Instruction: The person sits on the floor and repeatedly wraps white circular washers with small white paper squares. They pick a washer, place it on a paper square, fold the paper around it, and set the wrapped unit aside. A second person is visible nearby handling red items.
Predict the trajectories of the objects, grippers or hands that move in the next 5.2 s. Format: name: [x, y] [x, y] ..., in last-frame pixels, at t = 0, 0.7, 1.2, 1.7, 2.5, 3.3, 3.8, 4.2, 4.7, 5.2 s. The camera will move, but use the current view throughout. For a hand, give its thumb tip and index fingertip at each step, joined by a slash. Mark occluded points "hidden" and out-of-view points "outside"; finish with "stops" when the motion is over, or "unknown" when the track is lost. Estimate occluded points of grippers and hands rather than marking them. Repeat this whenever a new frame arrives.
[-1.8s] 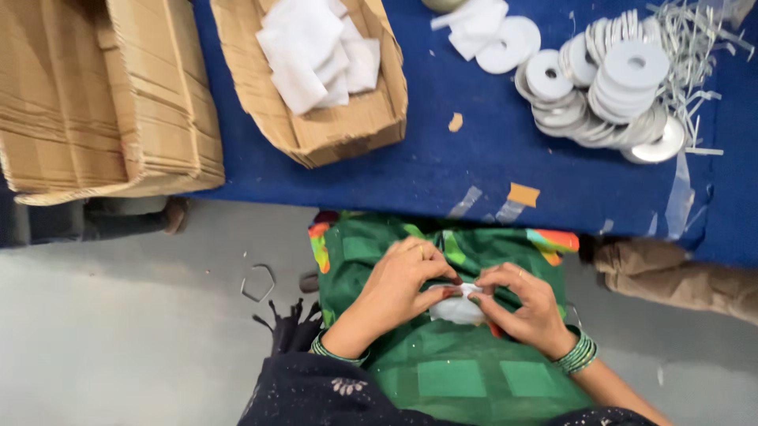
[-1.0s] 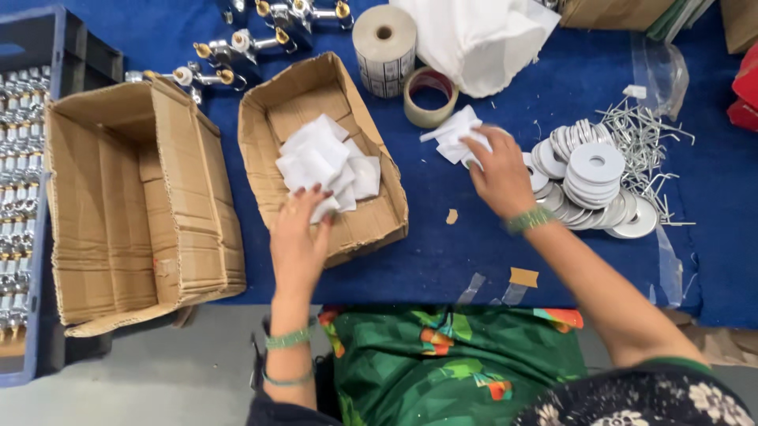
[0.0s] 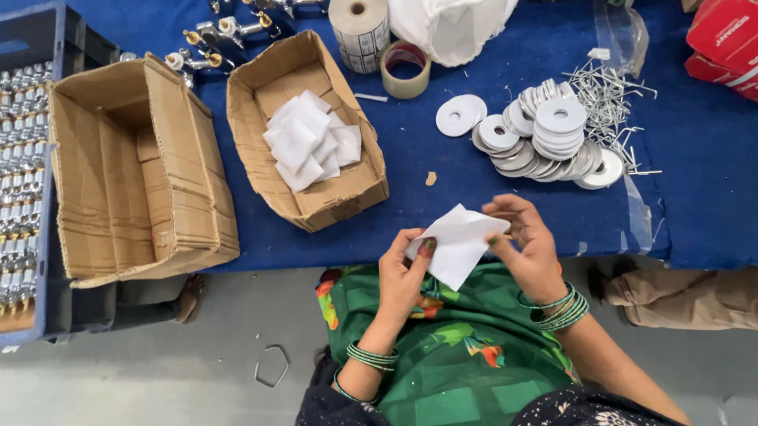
white pouch: [457, 244] [457, 280] [466, 260] [418, 254] [446, 298] [473, 294] [476, 298] [477, 293] [469, 300] [463, 299]
white round washer: [456, 117] [456, 117] [456, 117] [456, 117] [446, 185] [490, 245] [497, 277] [483, 268] [469, 272] hidden
left hand: [432, 243]/[430, 239] [440, 240]/[439, 237] [445, 275]/[437, 269] [413, 252]/[437, 251] [443, 298]/[453, 286] [465, 295]/[458, 291] [463, 299]/[459, 294] [470, 300]/[469, 286] [460, 285]/[464, 277] [438, 269]/[449, 265]
right hand: [488, 236]/[495, 205] [467, 250]/[468, 246] [493, 232]/[490, 228] [444, 289]/[441, 277] [460, 203]/[449, 180] [520, 241]/[516, 218] [515, 272]/[500, 260] [510, 259]/[493, 248] [491, 276]/[478, 252] [477, 297]/[473, 271]

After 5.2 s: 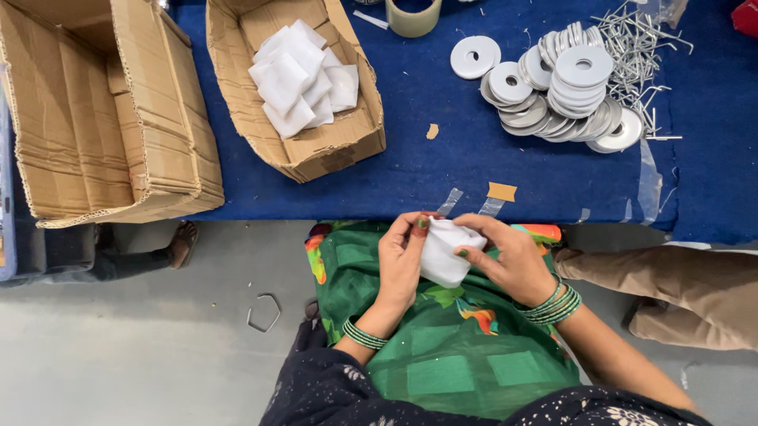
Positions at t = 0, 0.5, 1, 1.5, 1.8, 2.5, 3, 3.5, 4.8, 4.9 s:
white pouch: [448, 252] [443, 248] [458, 243] [486, 254] [496, 263] [496, 271] [512, 250] [505, 257] [473, 289] [471, 293]
metal hex key: hidden hidden hidden hidden hidden [651, 102] [535, 231] hidden hidden hidden
left hand: [425, 221]/[436, 218] [441, 251]/[445, 236] [451, 245]/[455, 237] [479, 261]/[484, 251] [487, 267]/[491, 259] [485, 276]/[488, 267] [489, 270]/[496, 259] [486, 273]/[495, 264] [462, 288]/[468, 283] [463, 290]/[468, 284]
right hand: [462, 251]/[460, 225] [470, 249]/[473, 239] [490, 250]/[497, 244] [546, 222]/[543, 214] [625, 96]/[656, 69] [661, 99]/[663, 92] [547, 234]/[537, 224] [536, 255]/[532, 246] [489, 297]/[497, 271] [488, 297]/[493, 273]

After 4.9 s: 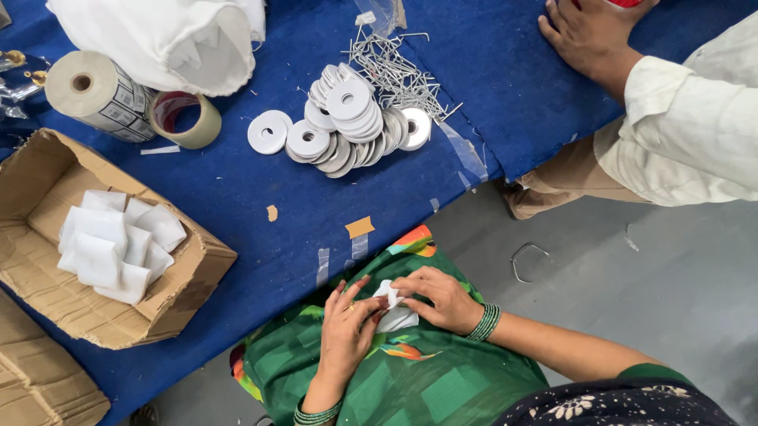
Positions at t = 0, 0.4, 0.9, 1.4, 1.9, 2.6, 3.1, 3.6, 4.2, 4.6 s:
white pouch: [393, 308] [394, 313] [386, 309] [223, 224] [111, 234] [95, 235] stops
white pouch: hidden hidden hidden hidden hidden hidden hidden [235, 92] [302, 203] [310, 227]
white pouch: hidden hidden hidden hidden hidden hidden hidden [99, 13] outside outside
crumpled white pouch: hidden hidden hidden hidden hidden hidden hidden [250, 65] [290, 77] [290, 77]
left hand: [381, 312]/[381, 305] [387, 322]/[382, 304] [375, 314]/[369, 301] [198, 290]/[174, 281] [150, 280]/[131, 271] [308, 302]/[309, 295] [308, 314]/[310, 306] [315, 297]/[316, 288] [288, 280]/[273, 258] [276, 253]/[258, 233]
right hand: [405, 304]/[393, 283] [407, 305]/[393, 287] [396, 306]/[388, 288] [404, 255]/[396, 240] [378, 240]/[369, 235] [161, 43]/[142, 11] [190, 46]/[189, 39] [249, 121]/[237, 121] [321, 237]/[309, 235] [333, 265]/[317, 255]

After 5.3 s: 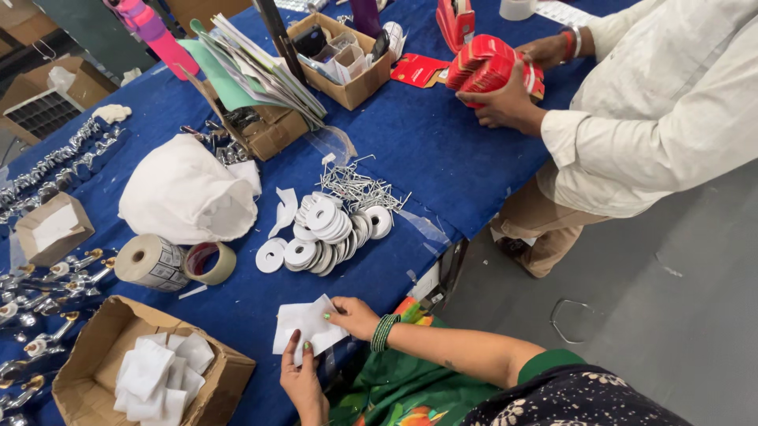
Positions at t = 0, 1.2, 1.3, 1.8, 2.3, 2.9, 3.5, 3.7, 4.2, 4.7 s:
white pouch: [322, 321] [321, 316] [319, 312] [328, 288] [326, 341] [352, 346] [365, 328] [379, 328] [343, 365] [358, 364]
white pouch: [296, 331] [292, 329] [228, 299] stops
left hand: [309, 343]/[297, 331] [301, 356]/[281, 349] [305, 359]/[297, 351] [273, 313]/[270, 299] [315, 329]/[324, 318] [340, 342]/[343, 334] [331, 320]/[336, 311] [342, 347]/[321, 309] [354, 365]/[353, 358] [365, 367]/[367, 358]
right hand: [317, 312]/[316, 311] [323, 308]/[322, 305] [325, 303]/[326, 300] [346, 286]/[348, 281] [349, 381]/[337, 358] [363, 330]/[358, 325] [376, 303]/[372, 308] [378, 302]/[369, 313] [392, 218]/[391, 200] [371, 211]/[363, 194]

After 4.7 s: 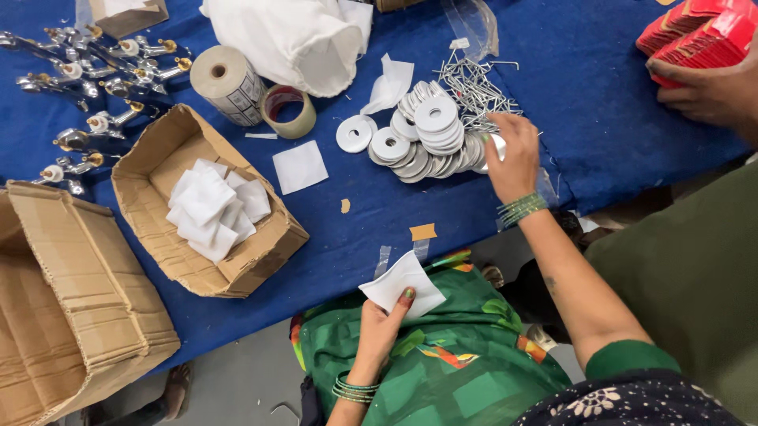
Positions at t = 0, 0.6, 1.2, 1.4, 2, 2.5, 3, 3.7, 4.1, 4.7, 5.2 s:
white pouch: [403, 288] [408, 294] [408, 295] [412, 296] [417, 292] [413, 283] [415, 288] [405, 295] [433, 300] [427, 303] [433, 286]
white round washer: [436, 112] [444, 126] [489, 120] [487, 128] [440, 134] [440, 166] [391, 271] hidden hidden hidden hidden
metal hex key: hidden hidden hidden hidden hidden hidden hidden hidden hidden [517, 138] [465, 207]
left hand: [410, 294]/[413, 285] [402, 298]/[406, 285] [411, 302]/[407, 288] [418, 299]/[413, 283] [421, 298]/[417, 280] [416, 289]/[409, 272] [417, 292]/[410, 278] [406, 303]/[399, 285] [416, 313]/[412, 302] [408, 317]/[408, 305] [417, 306]/[417, 290]
right hand: [488, 139]/[491, 116] [448, 140]/[445, 116] [504, 121]/[513, 100] [485, 132]/[486, 113] [451, 160]/[446, 146] [458, 158]/[455, 140] [413, 254]/[396, 246] [428, 296]/[423, 283] [500, 154]/[495, 137] [521, 141]/[522, 139] [498, 205]/[492, 194]

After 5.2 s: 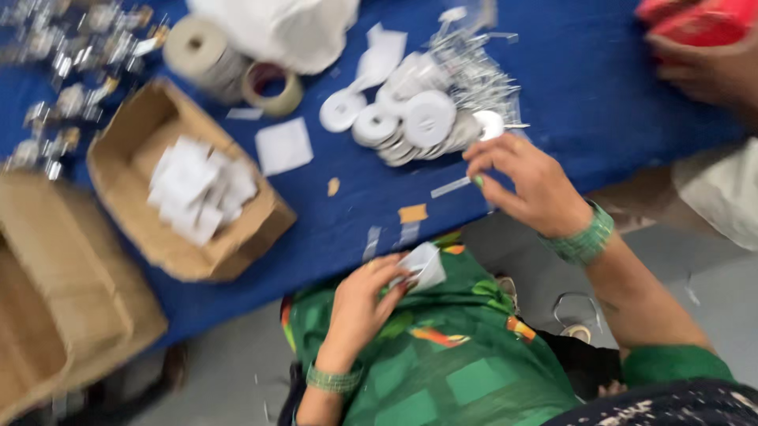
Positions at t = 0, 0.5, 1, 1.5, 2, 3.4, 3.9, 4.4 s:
white pouch: [419, 267] [405, 275] [394, 262] [371, 267] [383, 289] hidden hidden [382, 289]
left hand: [402, 288]/[402, 272] [393, 292]/[390, 280] [392, 263]/[382, 259] [353, 265]/[347, 251] [360, 288]/[360, 284] unknown
right hand: [485, 184]/[479, 173] [416, 273]/[409, 264] [418, 286]/[421, 268] [398, 285]/[384, 277] [394, 296]/[385, 269] [394, 303]/[383, 293] stops

